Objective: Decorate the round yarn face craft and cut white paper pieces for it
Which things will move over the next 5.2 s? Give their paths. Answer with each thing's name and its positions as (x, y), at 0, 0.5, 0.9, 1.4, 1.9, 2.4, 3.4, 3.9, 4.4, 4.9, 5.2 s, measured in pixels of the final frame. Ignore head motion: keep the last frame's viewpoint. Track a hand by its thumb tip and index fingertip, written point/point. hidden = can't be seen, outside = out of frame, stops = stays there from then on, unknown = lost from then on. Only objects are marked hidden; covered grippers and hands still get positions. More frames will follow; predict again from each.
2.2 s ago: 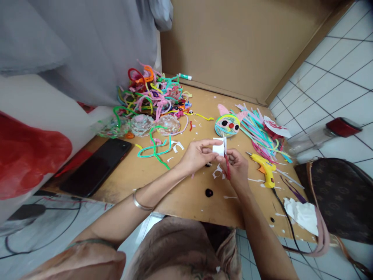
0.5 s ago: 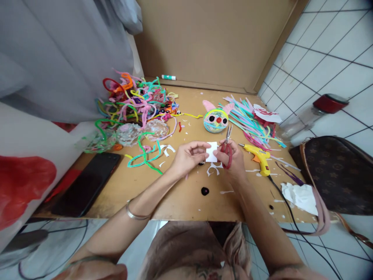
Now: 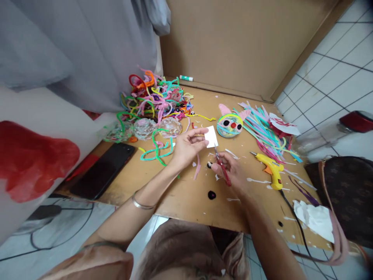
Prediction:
red-handled scissors: (221, 164) (222, 165) (222, 165) (221, 164) (221, 163) (222, 164) (225, 163) (225, 164) (225, 164) (229, 155) (231, 156)
white paper piece: (211, 137) (215, 140) (215, 140) (215, 140) (216, 143) (217, 143) (221, 148) (221, 149) (220, 149) (215, 147) (218, 150)
left hand: (210, 144)/(207, 132) (212, 147)/(211, 136) (212, 147)/(211, 136) (212, 146)/(211, 135) (215, 150)/(214, 138) (215, 150)/(216, 138) (220, 156)/(220, 142) (220, 157)/(221, 141) (218, 158)/(219, 141) (216, 153)/(211, 133) (220, 156)/(216, 141)
right hand: (208, 167)/(215, 162) (210, 164)/(214, 160) (209, 164)/(214, 161) (209, 165)/(216, 163) (208, 164)/(220, 154) (209, 164)/(222, 161) (211, 162)/(224, 157) (212, 161)/(224, 160) (212, 159)/(226, 160) (217, 158)/(229, 146) (217, 158)/(229, 149)

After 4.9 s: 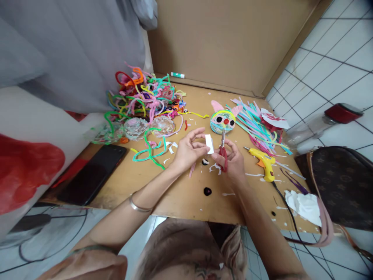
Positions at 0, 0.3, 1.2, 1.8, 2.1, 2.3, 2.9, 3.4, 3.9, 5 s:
red-handled scissors: (223, 151) (225, 152) (216, 160) (214, 161) (214, 160) (215, 159) (228, 152) (231, 151) (226, 155) (216, 160)
white paper piece: (209, 144) (212, 146) (201, 134) (202, 135) (202, 135) (203, 134) (213, 150) (215, 144) (212, 148) (207, 140)
left hand: (210, 150)/(205, 130) (214, 153)/(209, 138) (208, 139)/(202, 141) (210, 140)/(204, 142) (210, 140)/(204, 142) (207, 139)/(204, 142) (206, 146)/(211, 148) (211, 145)/(204, 143) (214, 147)/(212, 140) (209, 147)/(206, 130)
right hand: (211, 155)/(222, 142) (211, 155)/(223, 144) (206, 160)/(205, 156) (202, 162)/(205, 158) (201, 161)/(206, 158) (203, 159)/(208, 155) (218, 153)/(219, 148) (217, 153)/(223, 147) (212, 154)/(219, 148) (206, 160)/(207, 157)

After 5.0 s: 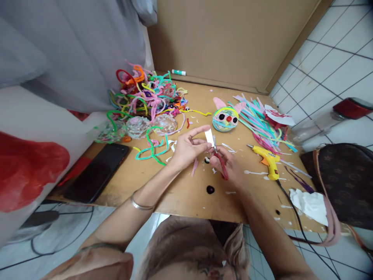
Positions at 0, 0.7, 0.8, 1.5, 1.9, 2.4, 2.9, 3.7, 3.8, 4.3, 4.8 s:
white paper piece: (209, 138) (208, 137) (208, 137) (209, 138) (208, 139) (211, 143) (211, 142) (213, 144) (213, 144) (211, 146) (211, 148)
left hand: (212, 145)/(209, 128) (213, 145)/(209, 128) (213, 145)/(208, 127) (212, 146)/(208, 128) (209, 139)/(209, 129) (212, 144)/(212, 133) (212, 144)/(212, 130) (215, 147)/(213, 132) (215, 144)/(212, 133) (213, 139)/(208, 143) (214, 140)/(209, 144)

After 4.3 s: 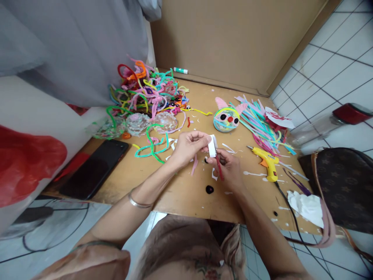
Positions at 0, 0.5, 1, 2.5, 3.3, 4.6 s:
red-handled scissors: (218, 159) (219, 160) (230, 150) (227, 152) (229, 152) (239, 148)
white paper piece: (212, 146) (212, 147) (212, 146) (215, 148) (213, 148) (211, 161)
left hand: (215, 138)/(210, 143) (216, 140)/(210, 144) (215, 138)/(210, 142) (215, 144)/(214, 140) (214, 141)/(211, 138) (221, 157)/(219, 155)
right hand: (205, 160)/(209, 159) (206, 158)/(211, 161) (213, 155)/(221, 147) (219, 154)/(219, 150) (219, 155)/(221, 149) (224, 150)/(233, 143)

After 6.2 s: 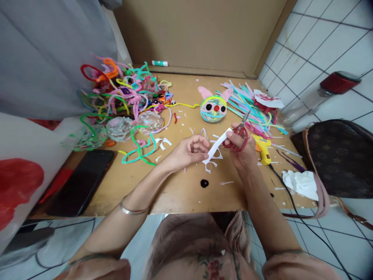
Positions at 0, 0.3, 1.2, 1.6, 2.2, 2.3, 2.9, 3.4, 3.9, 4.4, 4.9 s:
red-handled scissors: (239, 132) (239, 132) (223, 137) (210, 151) (208, 155) (208, 155) (207, 155) (208, 155) (209, 156) (210, 156) (213, 151)
white paper piece: (216, 145) (217, 149) (197, 122) (186, 113) (197, 119) (200, 121) (200, 121) (201, 122) (202, 122) (201, 121) (190, 118)
left hand: (212, 158)/(208, 149) (214, 164)/(214, 163) (205, 142)/(196, 136) (192, 135)/(191, 125) (194, 143)/(198, 130) (196, 145)/(200, 131) (198, 146)/(201, 133) (198, 146)/(201, 133) (198, 147)/(202, 132) (194, 145)/(203, 135) (198, 132)/(198, 130)
right hand: (226, 133)/(233, 127) (225, 133)/(232, 127) (207, 146)/(213, 136) (202, 159)/(203, 153) (200, 167)/(199, 159) (201, 167)/(199, 159) (198, 169)/(198, 159) (196, 164)/(199, 160) (197, 166)/(200, 161) (197, 165)/(200, 161) (200, 160)/(202, 156)

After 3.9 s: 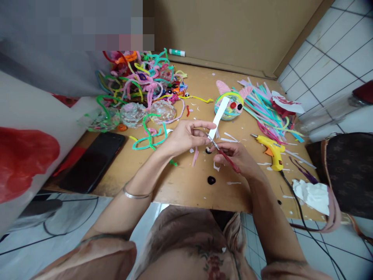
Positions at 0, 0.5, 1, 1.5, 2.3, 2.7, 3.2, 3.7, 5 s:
red-handled scissors: (222, 153) (222, 154) (227, 150) (226, 150) (224, 155) (224, 155) (227, 151) (228, 149) (226, 146)
white paper piece: (219, 117) (217, 117) (207, 112) (212, 113) (219, 118) (219, 118) (209, 113) (202, 122) (208, 131)
left hand: (212, 143)/(216, 129) (207, 141)/(217, 132) (214, 128)/(212, 125) (214, 138)/(216, 123) (214, 146)/(221, 129) (214, 146)/(221, 129) (213, 135)/(215, 125) (215, 133)/(201, 122) (220, 135)/(203, 117)
right hand: (210, 162)/(211, 157) (209, 161)/(210, 158) (213, 156)/(213, 153) (212, 157)/(213, 154) (211, 163)/(209, 157) (212, 163)/(210, 157) (213, 158)/(213, 154) (214, 154)/(215, 150) (216, 145)/(214, 149)

